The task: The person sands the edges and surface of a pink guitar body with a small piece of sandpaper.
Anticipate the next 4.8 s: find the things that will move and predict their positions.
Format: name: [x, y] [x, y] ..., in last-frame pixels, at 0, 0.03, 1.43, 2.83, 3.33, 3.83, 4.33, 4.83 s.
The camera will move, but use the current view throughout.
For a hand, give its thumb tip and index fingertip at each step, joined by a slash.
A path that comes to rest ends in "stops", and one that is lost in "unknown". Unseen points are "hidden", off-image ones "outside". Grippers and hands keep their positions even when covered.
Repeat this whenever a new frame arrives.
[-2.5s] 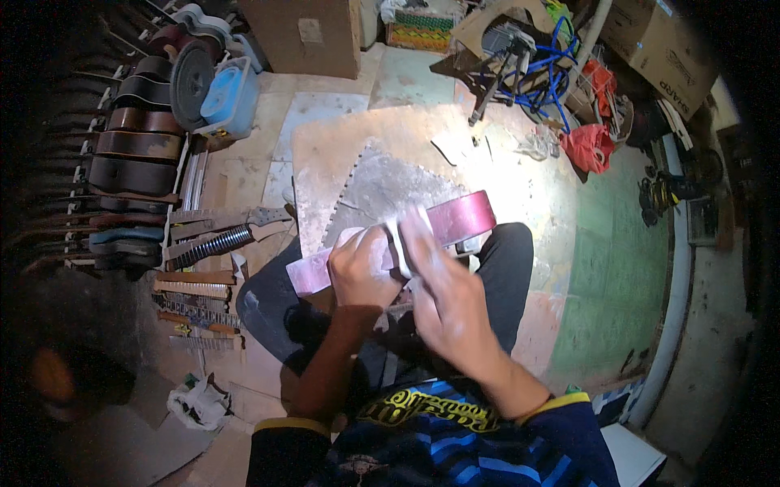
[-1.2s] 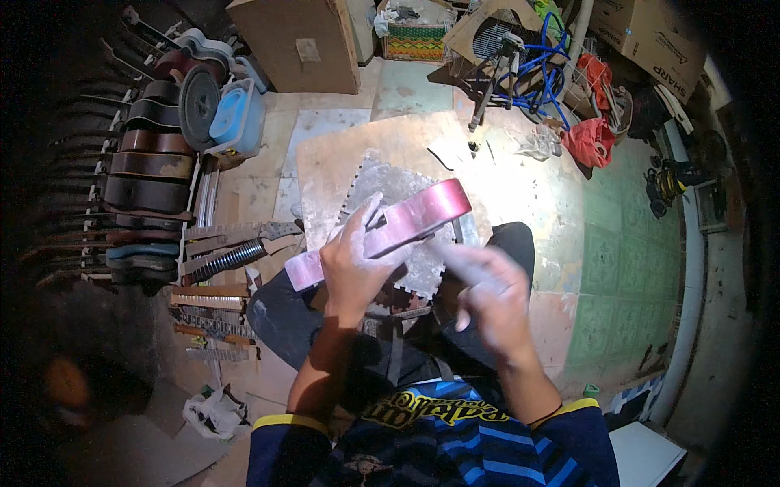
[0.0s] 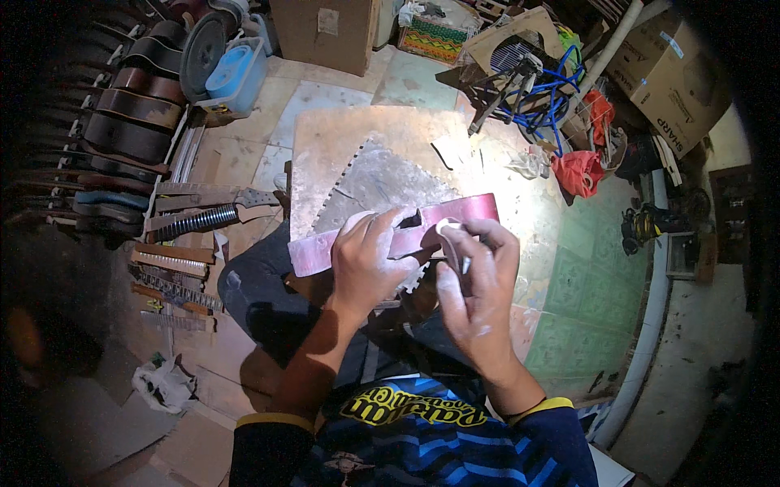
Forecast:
pink guitar body: [397, 236] [398, 237] [396, 245] [396, 236] [396, 234] [391, 232] [392, 230] [388, 211]
small piece of sandpaper: [450, 243] [443, 243] [419, 229] [409, 224] [411, 221] [410, 219] [412, 213] [385, 201]
left hand: [414, 245]/[402, 209] [412, 246]/[402, 210] [404, 248]/[397, 214] [396, 240]/[383, 210] [405, 235]/[380, 209] [398, 229]/[385, 207] [393, 223]/[391, 199] [387, 205]/[382, 184]
right hand: [447, 271]/[453, 229] [442, 272]/[446, 228] [423, 290]/[424, 233] [419, 280]/[416, 230] [420, 274]/[417, 230] [422, 279]/[416, 233] [422, 279]/[414, 232] [400, 265]/[392, 225]

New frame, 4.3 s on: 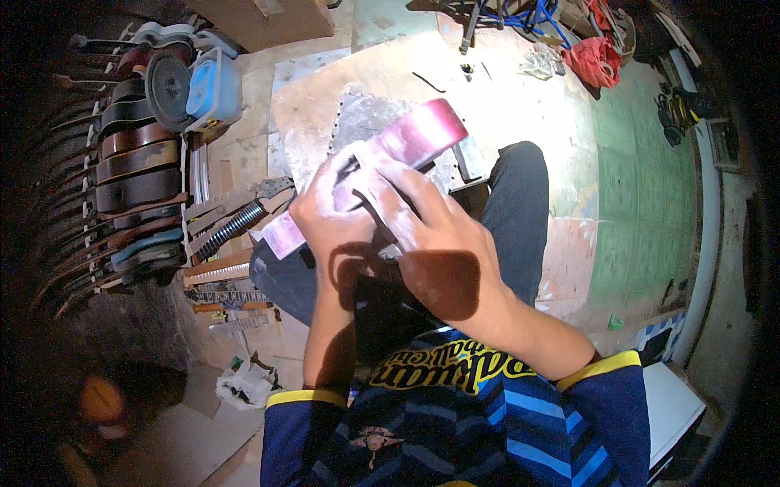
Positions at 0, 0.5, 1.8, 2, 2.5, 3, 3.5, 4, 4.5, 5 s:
pink guitar body: [366, 183] [358, 164] [338, 146] [335, 150] [333, 149] [334, 154] [345, 154] [342, 150] [353, 158] [346, 151]
small piece of sandpaper: [366, 161] [337, 159] [315, 122] [328, 72] [340, 91] [355, 57] [381, 58] [383, 52] [394, 83] [372, 84]
left hand: [365, 175]/[352, 152] [354, 158]/[341, 139] [252, 129]/[292, 95] [260, 126]/[291, 88] [291, 120]/[299, 92] [333, 127]/[307, 103] [334, 129]/[306, 106] [328, 131]/[298, 107] [342, 137]/[308, 118] [368, 129]/[323, 100]
right hand: [405, 228]/[373, 181] [380, 219]/[353, 181] [339, 154]/[304, 118] [350, 135]/[312, 96] [360, 127]/[330, 96] [369, 106]/[356, 46] [367, 112]/[375, 61] [375, 113]/[366, 52] [386, 126]/[396, 68] [391, 120]/[365, 73]

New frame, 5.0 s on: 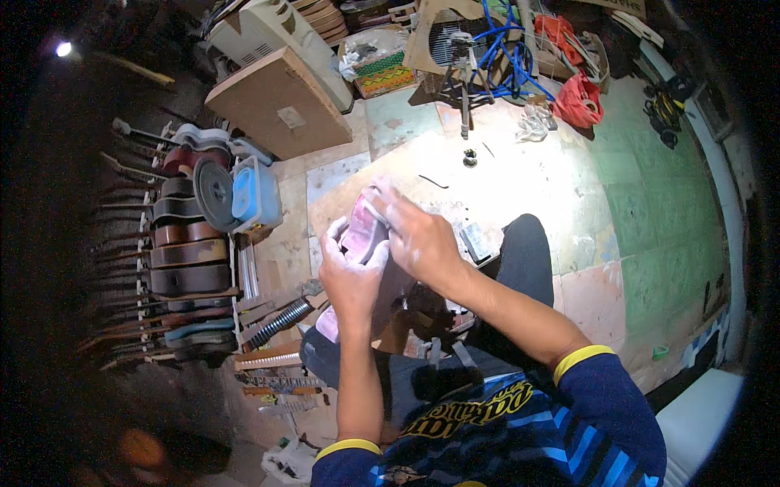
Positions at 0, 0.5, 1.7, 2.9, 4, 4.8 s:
pink guitar body: [367, 258] [371, 270] [397, 277] [378, 284] [368, 302] [364, 296]
small piece of sandpaper: [377, 207] [386, 199] [434, 197] [382, 268] [364, 281] [358, 292]
left hand: [380, 240]/[345, 222] [397, 243]/[367, 228] [422, 265]/[394, 244] [379, 295]/[345, 270] [375, 309]/[342, 292] [368, 310]/[334, 294]
right hand: [395, 231]/[370, 200] [417, 231]/[381, 205] [454, 226]/[431, 196] [416, 302]/[376, 263] [390, 317]/[366, 280] [377, 323]/[349, 293]

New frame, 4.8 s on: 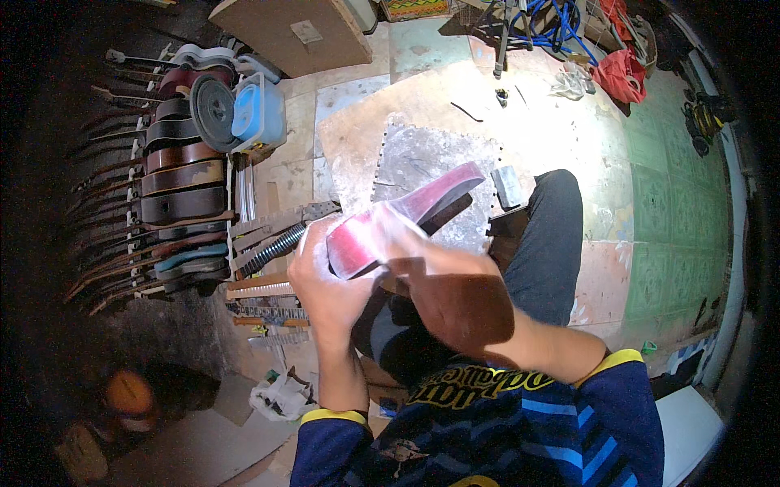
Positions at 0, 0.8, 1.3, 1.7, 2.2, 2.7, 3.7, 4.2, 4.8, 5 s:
pink guitar body: [388, 231] [409, 233] [442, 200] [445, 196] [450, 198] [456, 205] [457, 205] [461, 207] [468, 214] [468, 208]
small piece of sandpaper: [385, 228] [443, 218] [492, 169] [501, 145] [515, 156] [524, 174] [500, 204] [512, 202] [516, 185] [501, 190]
left hand: [391, 250]/[349, 226] [435, 227]/[410, 184] [483, 178]/[463, 141] [479, 184]/[461, 143] [482, 193]/[462, 146] [491, 209]/[469, 165] [485, 206]/[466, 167] [486, 216]/[470, 172] [481, 227]/[463, 182] [483, 219]/[466, 170]
right hand: [405, 269]/[374, 228] [484, 262]/[435, 206] [539, 224]/[496, 160] [533, 196]/[499, 134] [531, 190]/[516, 129] [536, 203]/[512, 155] [521, 237]/[505, 181] [533, 236]/[518, 173] [523, 223]/[504, 168] [506, 221]/[491, 173]

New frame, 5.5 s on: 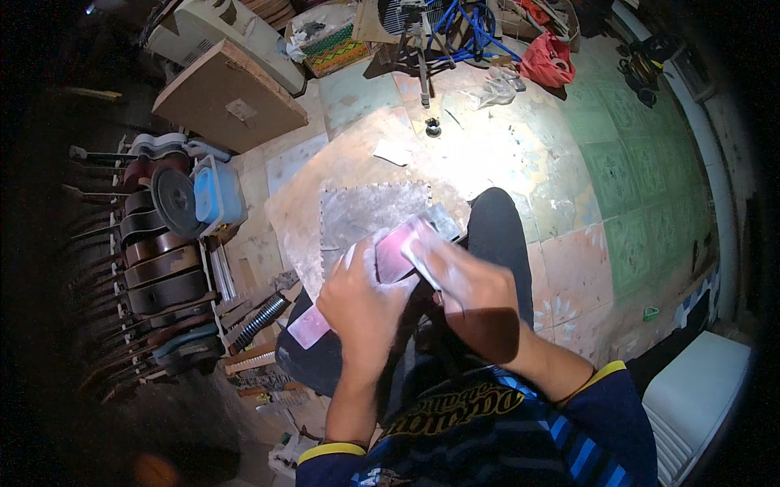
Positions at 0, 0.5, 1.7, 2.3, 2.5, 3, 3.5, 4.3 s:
small piece of sandpaper: [417, 252] [418, 254] [417, 259] [413, 261] [414, 274] [413, 255] [417, 239] [385, 250]
right hand: [447, 281]/[415, 243] [435, 282]/[415, 236] [446, 286]/[420, 249] [438, 280]/[409, 243] [435, 279]/[403, 243] [434, 269]/[405, 234] [432, 266]/[408, 226] [430, 276]/[393, 233]

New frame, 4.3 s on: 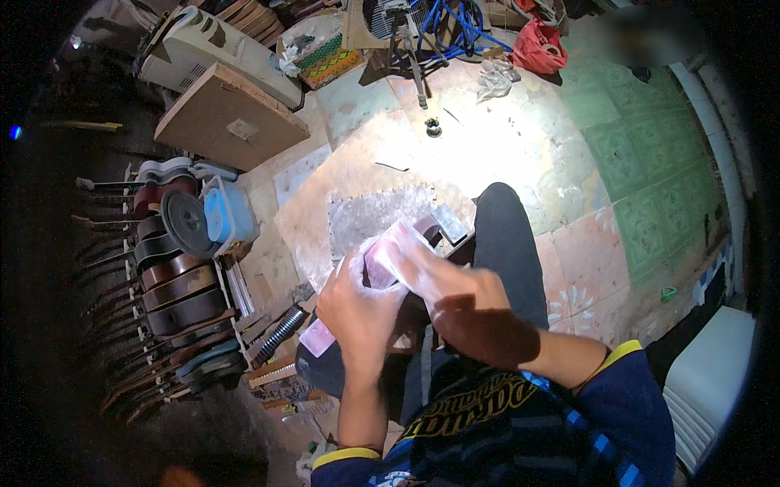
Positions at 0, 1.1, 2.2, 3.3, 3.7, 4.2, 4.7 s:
pink guitar body: [372, 278] [333, 304] [305, 317] [294, 335] [299, 333] [305, 329] [306, 327]
small piece of sandpaper: [389, 257] [389, 257] [403, 305] [346, 311] [346, 297] [354, 297] [361, 292]
left hand: [403, 272]/[374, 242] [318, 335]/[281, 318] [292, 319]/[264, 308] [299, 319]/[303, 308] [316, 315]/[307, 303] [331, 310]/[318, 297] [336, 310]/[323, 295]
right hand: [436, 279]/[395, 239] [412, 274]/[385, 252] [411, 298]/[397, 295] [336, 309]/[347, 300] [335, 306]/[349, 298] [341, 303]/[357, 293] [349, 302]/[363, 291]

